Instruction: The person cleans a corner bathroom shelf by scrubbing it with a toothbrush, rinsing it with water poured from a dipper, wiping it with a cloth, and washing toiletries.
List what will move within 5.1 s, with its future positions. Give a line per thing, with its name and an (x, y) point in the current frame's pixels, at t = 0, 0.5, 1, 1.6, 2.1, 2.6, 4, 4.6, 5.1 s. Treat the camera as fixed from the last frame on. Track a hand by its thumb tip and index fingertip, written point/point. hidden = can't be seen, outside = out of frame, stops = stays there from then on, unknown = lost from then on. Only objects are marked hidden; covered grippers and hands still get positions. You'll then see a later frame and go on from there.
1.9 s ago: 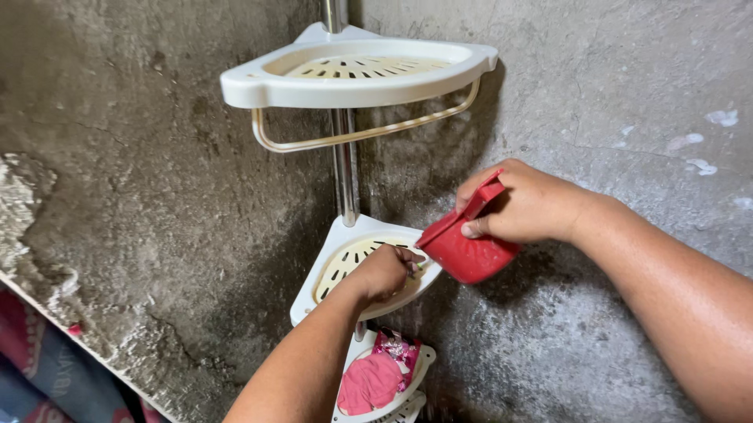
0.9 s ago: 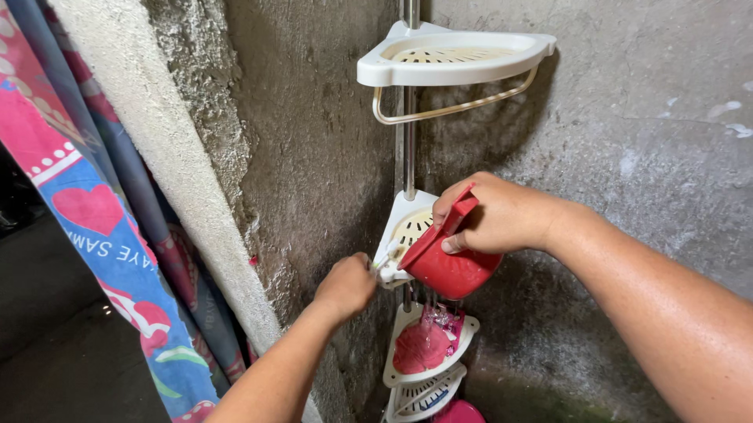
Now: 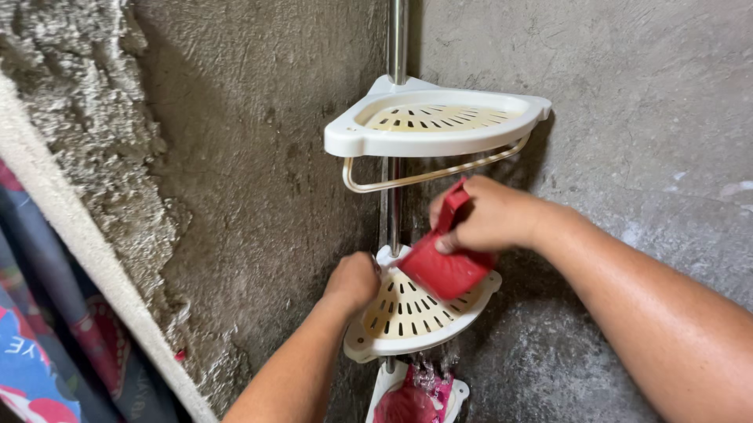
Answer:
red plastic dipper: (445, 263) (471, 269) (462, 237) (507, 289) (558, 362) (449, 377) (436, 349) (401, 384) (394, 382)
green and white toothbrush: hidden hidden (378, 281) (406, 338) (377, 346) (360, 367) (376, 400) outside outside
left hand: (371, 272)/(373, 274) (380, 232)/(379, 237) (402, 231)/(417, 224) (440, 282)/(452, 274) (397, 313)/(416, 306) (372, 329)/(384, 327) (395, 323)/(406, 331) (388, 348)/(391, 368) (354, 351)/(368, 361)
right hand: (437, 251)/(435, 239) (460, 251)/(463, 240) (471, 231)/(479, 223) (505, 279)/(509, 267) (540, 345)/(542, 324) (457, 375)/(467, 356) (515, 385)/(475, 374) outside/(371, 408) (437, 418)/outside

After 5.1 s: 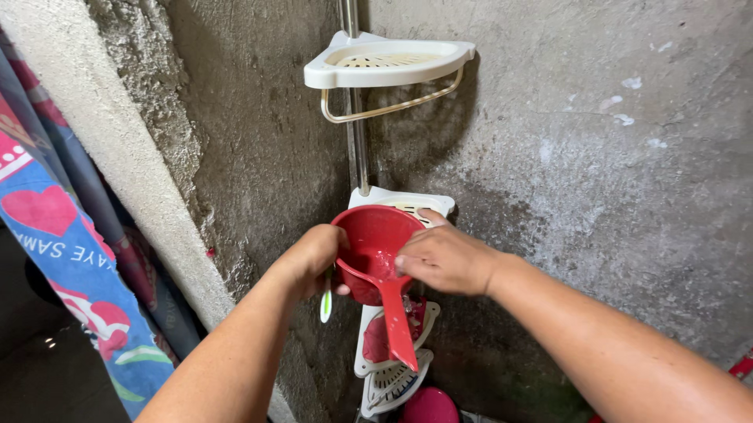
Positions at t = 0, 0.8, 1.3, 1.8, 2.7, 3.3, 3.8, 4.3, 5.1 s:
red plastic dipper: (376, 254) (456, 231) (480, 209) (455, 206) (422, 239) (471, 286) (557, 327) (662, 397) outside
green and white toothbrush: (327, 294) (369, 259) (363, 254) (404, 244) (388, 269) (442, 319) (473, 349) (508, 377) outside
left hand: (347, 241)/(358, 251) (386, 226)/(399, 221) (392, 227)/(400, 225) (409, 199)/(420, 214) (389, 234)/(392, 242) (436, 288)/(438, 281) (475, 314)/(480, 301) (537, 351)/(545, 346) outside
right hand: (406, 263)/(412, 275) (462, 193)/(447, 196) (476, 174)/(466, 176) (464, 174)/(455, 177) (471, 223)/(468, 209) (468, 321)/(456, 334) (546, 369)/(541, 386) outside outside

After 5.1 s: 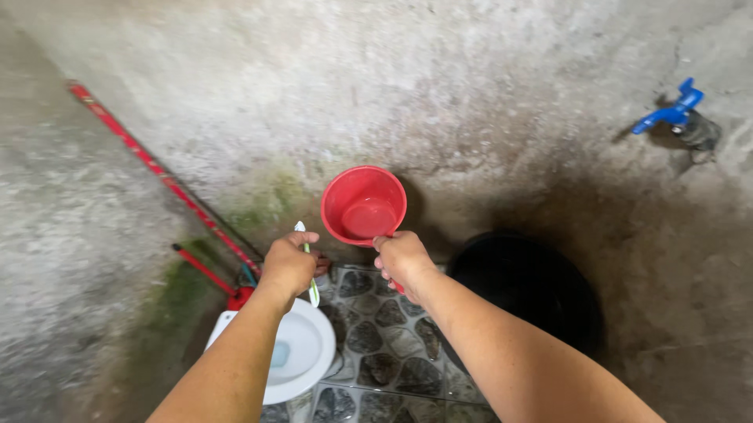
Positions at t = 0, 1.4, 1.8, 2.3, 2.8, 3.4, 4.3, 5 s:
red plastic dipper: (364, 206) (497, 270) (476, 281) (494, 249) (421, 216) (112, 392) outside outside
green and white toothbrush: (308, 264) (462, 257) (456, 260) (433, 247) (362, 263) outside outside outside
left hand: (310, 256)/(316, 238) (458, 277)/(464, 267) (456, 276)/(460, 266) (436, 272)/(438, 253) (372, 262)/(371, 243) (109, 407)/(148, 410) outside outside
right hand: (376, 239)/(373, 250) (500, 296)/(504, 290) (481, 292)/(485, 303) (500, 263)/(500, 279) (446, 233)/(455, 248) (194, 367)/(236, 376) outside outside

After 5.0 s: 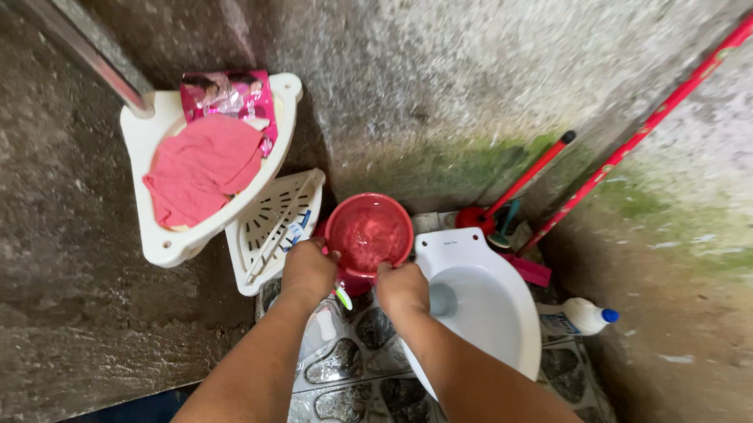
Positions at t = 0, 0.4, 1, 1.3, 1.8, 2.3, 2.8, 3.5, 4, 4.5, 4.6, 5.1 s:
red plastic dipper: (368, 235) (371, 249) (368, 250) (368, 255) (362, 264) stops
green and white toothbrush: (339, 289) (335, 270) (340, 285) (339, 283) (340, 228) (367, 149) (287, 98) (208, 127) (199, 163) (189, 201) (186, 208) (156, 167)
pink cloth: (202, 170) (202, 170) (202, 170) (202, 170) (202, 170) (202, 170) (202, 170) (222, 155) (210, 148) (196, 141) (196, 144) (195, 148)
left hand: (335, 256)/(328, 249) (337, 267)/(346, 245) (338, 280)/(348, 256) (338, 272)/(340, 257) (340, 228)/(346, 218) (333, 200)/(345, 169) (256, 176)/(265, 157) (209, 211)/(195, 189) (192, 200)/(173, 135) (169, 190)/(161, 174) (167, 196)/(159, 178) (161, 174)/(150, 167)
right hand: (384, 262)/(391, 274) (378, 266)/(386, 279) (373, 266)/(374, 275) (371, 270)/(378, 278) (344, 220)/(338, 223) (364, 160)/(361, 162) (293, 107)/(289, 115) (220, 138)/(238, 135) (205, 150)/(212, 145) (199, 166)/(194, 121) (199, 173)/(192, 127) (168, 133)/(184, 130)

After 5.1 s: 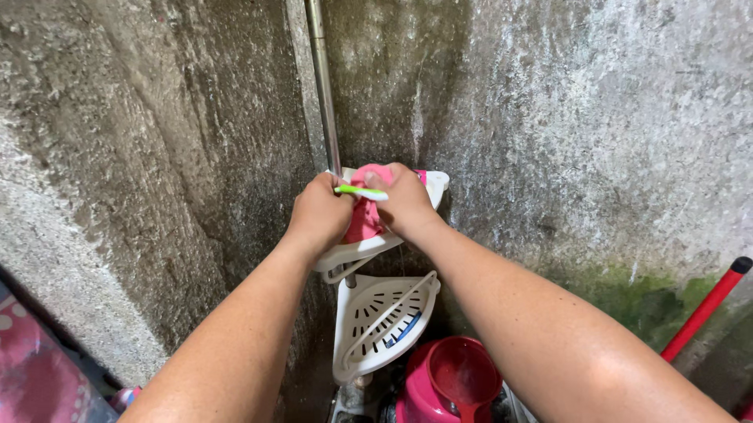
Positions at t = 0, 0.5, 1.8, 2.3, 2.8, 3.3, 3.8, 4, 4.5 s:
green and white toothbrush: (354, 190) (362, 180) hidden hidden hidden hidden (340, 244) stops
pink cloth: (368, 202) (376, 189) (366, 171) (378, 173) (367, 182) (369, 183) (376, 178) (378, 173) (418, 174)
left hand: (353, 198)/(346, 194) (367, 179)/(371, 171) (369, 204)/(343, 175) (351, 199)/(342, 166) (345, 181)/(336, 170) (355, 194)/(347, 180) (355, 190)/(355, 182) (356, 184)/(352, 172) (398, 181)/(400, 183)
right hand: (366, 178)/(371, 184) (363, 167)/(371, 164) (371, 153)/(370, 154) (389, 158)/(388, 143) (375, 207)/(384, 187) (375, 201)/(378, 177) (390, 182)/(389, 177) (391, 176)/(387, 167) (422, 180)/(406, 167)

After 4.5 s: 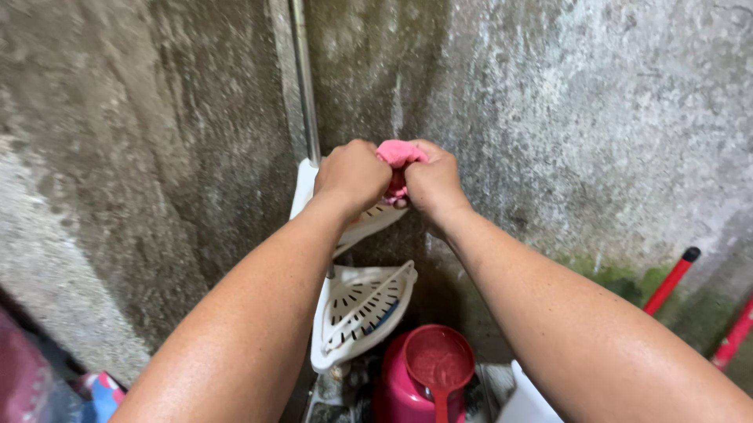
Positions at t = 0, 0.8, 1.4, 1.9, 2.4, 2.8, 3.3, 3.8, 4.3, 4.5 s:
pink cloth: (398, 162) (458, 290) (442, 351) (435, 360) (436, 335) (430, 340) (433, 354) (433, 355) (443, 333) (448, 329)
left hand: (379, 168)/(380, 171) (445, 307)/(441, 287) (432, 352)/(429, 343) (430, 368)/(429, 348) (421, 318)/(436, 332) (423, 321)/(434, 329) (426, 325)/(429, 335) (430, 332)/(440, 341) (437, 313)/(458, 319) (441, 325)/(449, 327)
right hand: (402, 168)/(386, 155) (459, 295)/(454, 279) (453, 346)/(456, 337) (442, 373)/(439, 353) (442, 314)/(435, 320) (437, 318)/(434, 316) (444, 333)/(447, 325) (437, 361)/(435, 359) (448, 321)/(441, 309) (449, 324)/(446, 318)

